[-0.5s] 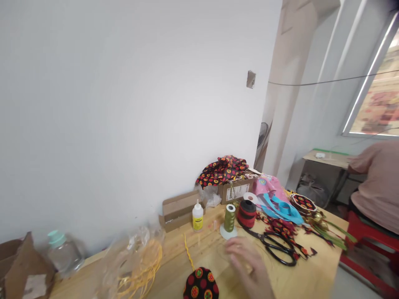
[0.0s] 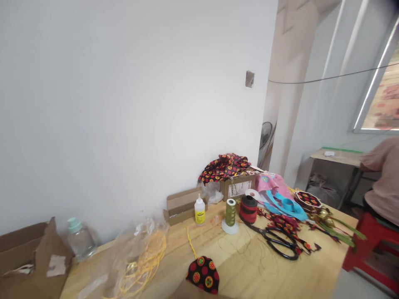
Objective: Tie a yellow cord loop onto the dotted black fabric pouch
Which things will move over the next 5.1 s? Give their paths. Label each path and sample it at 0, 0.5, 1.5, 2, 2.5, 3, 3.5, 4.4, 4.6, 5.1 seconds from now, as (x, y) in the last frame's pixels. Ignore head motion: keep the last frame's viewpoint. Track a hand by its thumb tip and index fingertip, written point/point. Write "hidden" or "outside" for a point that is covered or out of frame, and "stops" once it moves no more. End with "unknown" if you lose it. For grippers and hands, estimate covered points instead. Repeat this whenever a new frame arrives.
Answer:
thin olive thread strand: hidden (254, 265) (194, 251) (176, 283) (178, 243) (189, 252) (172, 281) (179, 265) (163, 254) (168, 296)

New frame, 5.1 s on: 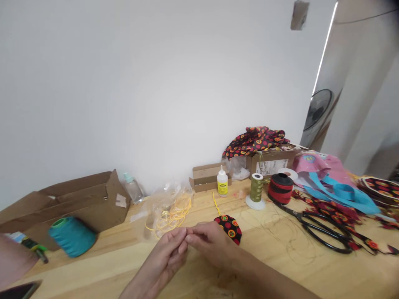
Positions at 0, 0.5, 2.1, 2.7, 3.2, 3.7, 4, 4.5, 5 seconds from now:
thin olive thread strand: (187, 235) (196, 225) (196, 227) (198, 226) (194, 224) (191, 222) (196, 238) (188, 254) (193, 240)
left hand: (187, 229)/(189, 239) (178, 221)/(197, 224) (186, 237)/(200, 243) (199, 250)/(211, 246) unknown
right hand: (189, 236)/(183, 249) (199, 222)/(200, 232) (199, 221)/(198, 228) (198, 220)/(196, 226) (198, 223)/(195, 206) (197, 222)/(194, 223) (196, 242)/(195, 248) (192, 249)/(189, 254) (197, 236)/(195, 241)

